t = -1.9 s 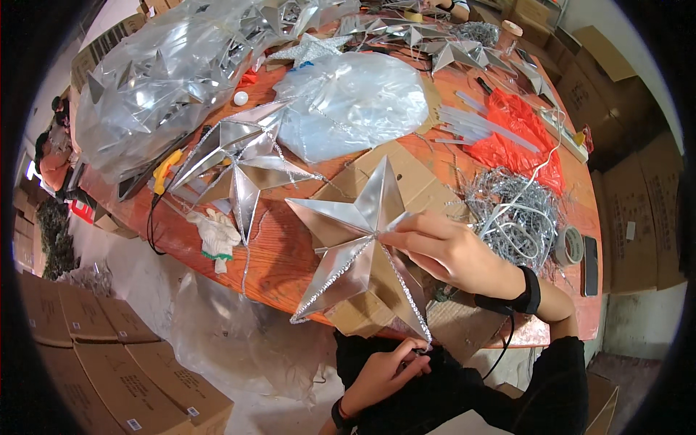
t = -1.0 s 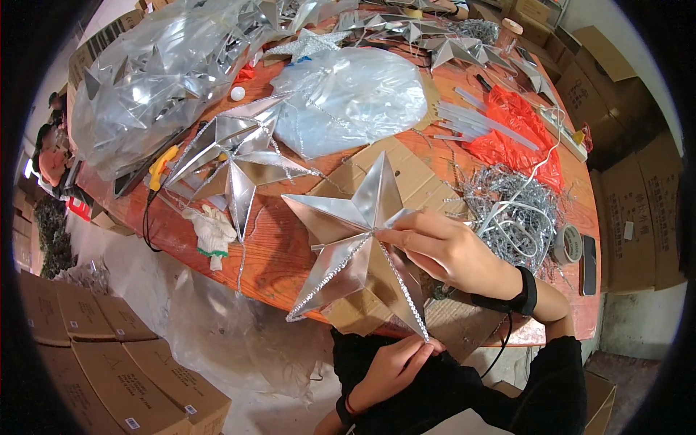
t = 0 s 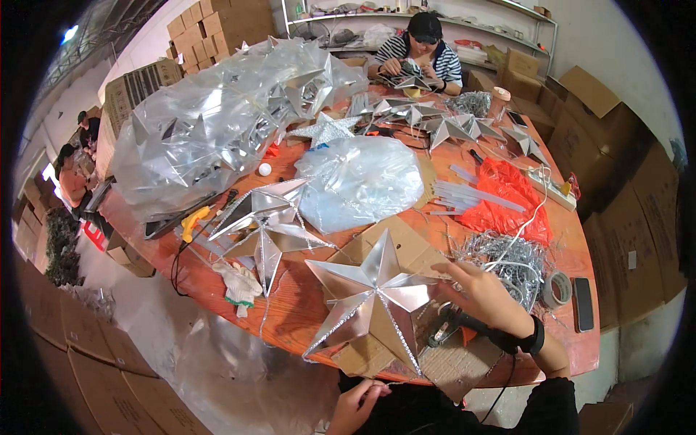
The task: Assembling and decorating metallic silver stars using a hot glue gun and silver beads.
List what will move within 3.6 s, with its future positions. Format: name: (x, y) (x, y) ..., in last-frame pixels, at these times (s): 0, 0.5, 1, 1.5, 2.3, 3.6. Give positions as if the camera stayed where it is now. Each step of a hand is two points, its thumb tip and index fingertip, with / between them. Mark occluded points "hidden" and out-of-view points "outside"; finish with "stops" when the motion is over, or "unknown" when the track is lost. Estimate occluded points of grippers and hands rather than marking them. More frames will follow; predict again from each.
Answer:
silver bead strand: (409, 350) (340, 326) stops
left hand: (378, 387)/(384, 388) (326, 397)/(327, 388) (369, 404)/(371, 388) (373, 376)/(366, 359) (374, 374)/(372, 359) (374, 375)/(377, 363)
right hand: (444, 291)/(440, 272) (455, 371)/(450, 347) (495, 359)/(499, 349) (496, 327)/(503, 314) (499, 307)/(505, 302) (491, 321)/(490, 313)

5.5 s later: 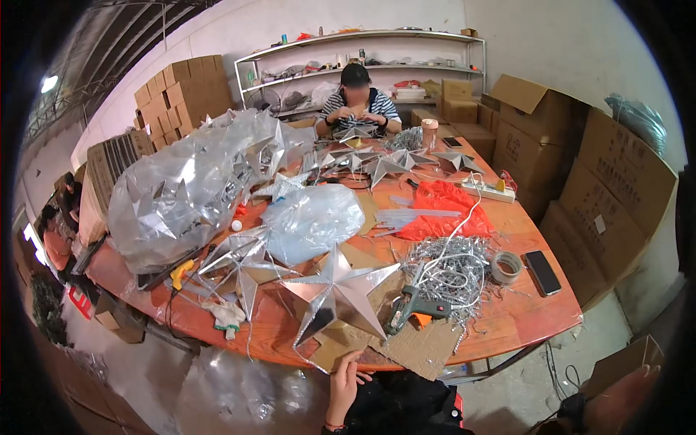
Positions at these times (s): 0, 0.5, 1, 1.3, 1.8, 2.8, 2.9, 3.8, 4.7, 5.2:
dark green hot glue gun: (413, 307) (413, 307) (407, 308) (408, 309) (440, 294) (405, 268) (400, 268) (394, 288) (399, 283) (405, 285)
left hand: (354, 363)/(361, 354) (350, 371)/(357, 364) (353, 369)/(361, 363) (353, 371)/(361, 365) (354, 377)/(361, 372) (362, 389)/(370, 389) (362, 388)/(371, 388) (362, 390)/(370, 389) (358, 381)/(367, 379) (353, 373)/(364, 373)

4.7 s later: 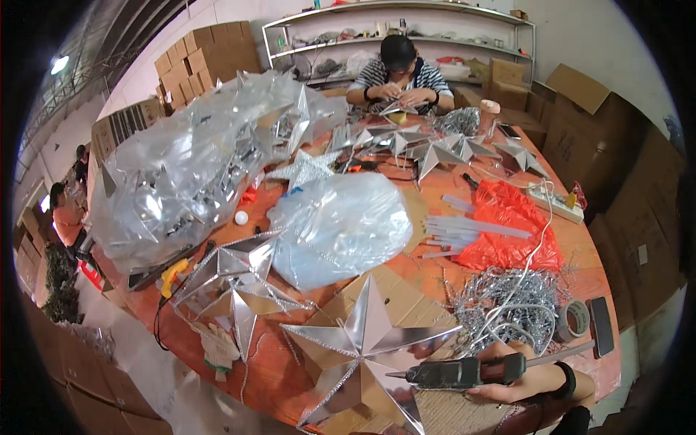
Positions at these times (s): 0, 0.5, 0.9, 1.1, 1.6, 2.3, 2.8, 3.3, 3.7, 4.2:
dark green hot glue gun: (462, 373) (462, 368) (457, 370) (461, 372) (479, 364) (482, 375) (480, 375) (506, 409) stops
right hand: (471, 396)/(475, 368) (478, 395)/(478, 377) (475, 401)/(475, 379) (476, 397)/(471, 374) (479, 392)/(485, 370) (482, 401)/(488, 376) (481, 397)/(482, 372) (508, 421)/(504, 396) (510, 423)/(507, 396) (513, 424)/(506, 399)

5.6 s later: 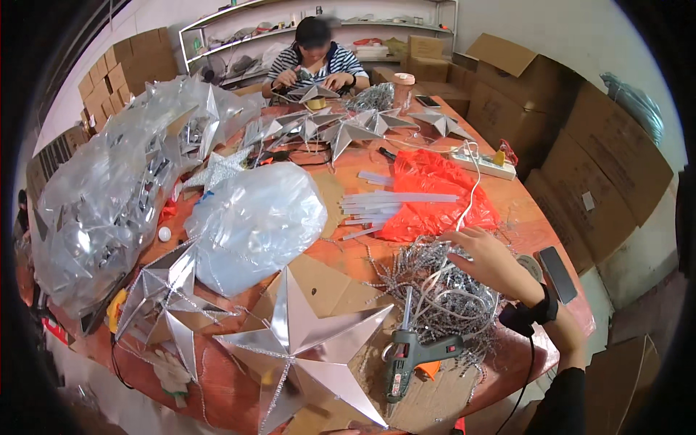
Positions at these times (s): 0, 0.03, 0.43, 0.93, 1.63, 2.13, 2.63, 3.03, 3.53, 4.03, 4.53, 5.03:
silver bead strand: hidden hidden hidden (531, 181) hidden hidden outside outside outside outside outside outside
left hand: outside/(355, 432) outside/(356, 432) (346, 434)/(359, 428) (344, 432)/(358, 427) outside outside outside outside outside outside outside outside
right hand: (452, 258)/(447, 240) (450, 256)/(445, 239) (452, 236)/(453, 232) (541, 182)/(539, 170) outside outside outside (455, 434)/outside outside outside outside (409, 418)/(397, 411)

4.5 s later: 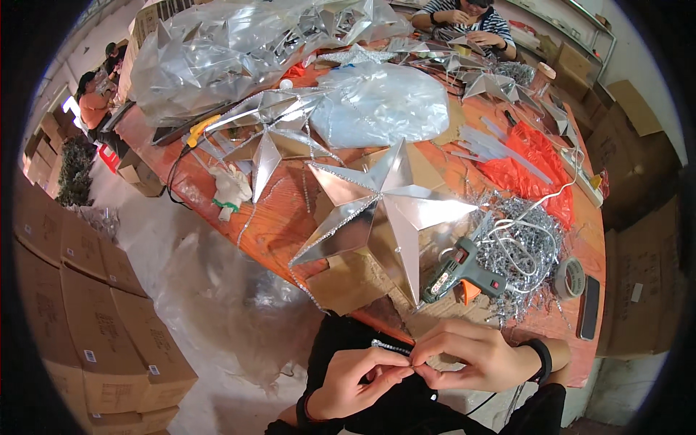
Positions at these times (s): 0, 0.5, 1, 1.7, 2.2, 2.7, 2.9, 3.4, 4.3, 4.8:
silver bead strand: (389, 347) (416, 332) (411, 290) (412, 280) (414, 280) (415, 281) (417, 281) (418, 280) (414, 281) (411, 284)
left hand: (410, 370)/(406, 357) (402, 365)/(406, 366) (415, 382)/(422, 379) (433, 376)/(442, 367) (437, 374)/(447, 364) (440, 374)/(450, 360) (442, 374)/(453, 360) (442, 375)/(455, 356) (433, 368)/(438, 369) (432, 364)/(437, 363)
right hand: (424, 377)/(418, 361) (446, 306)/(446, 286) (415, 238)/(412, 214) (395, 220)/(392, 201) (396, 219)/(391, 200) (407, 228)/(397, 205) (415, 237)/(396, 206) (415, 236)/(397, 205) (414, 235)/(396, 202) (409, 234)/(395, 201)

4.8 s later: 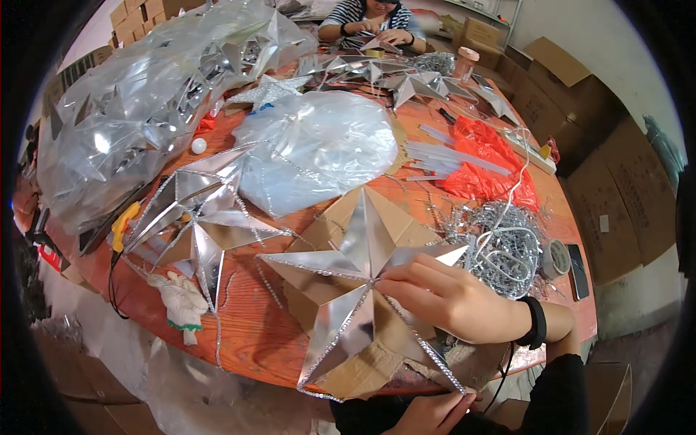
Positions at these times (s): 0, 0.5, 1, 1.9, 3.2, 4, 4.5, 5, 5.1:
silver bead strand: (428, 349) (427, 347) (422, 342) (392, 351) (392, 360) (336, 358) stops
left hand: (470, 400)/(472, 394) (467, 397)/(471, 397) (455, 391)/(459, 392) (404, 412)/(407, 406) outside (362, 432)/(354, 420) (413, 417)/(415, 401) (426, 404)/(414, 360) (432, 401)/(418, 354)
right hand: (415, 310)/(390, 283) (412, 310)/(392, 285) (410, 311)/(391, 285) (465, 292)/(457, 266) (467, 288)/(459, 267) (471, 311)/(461, 290) (512, 318)/(516, 307) (520, 283)/(524, 280) (521, 277)/(523, 279)

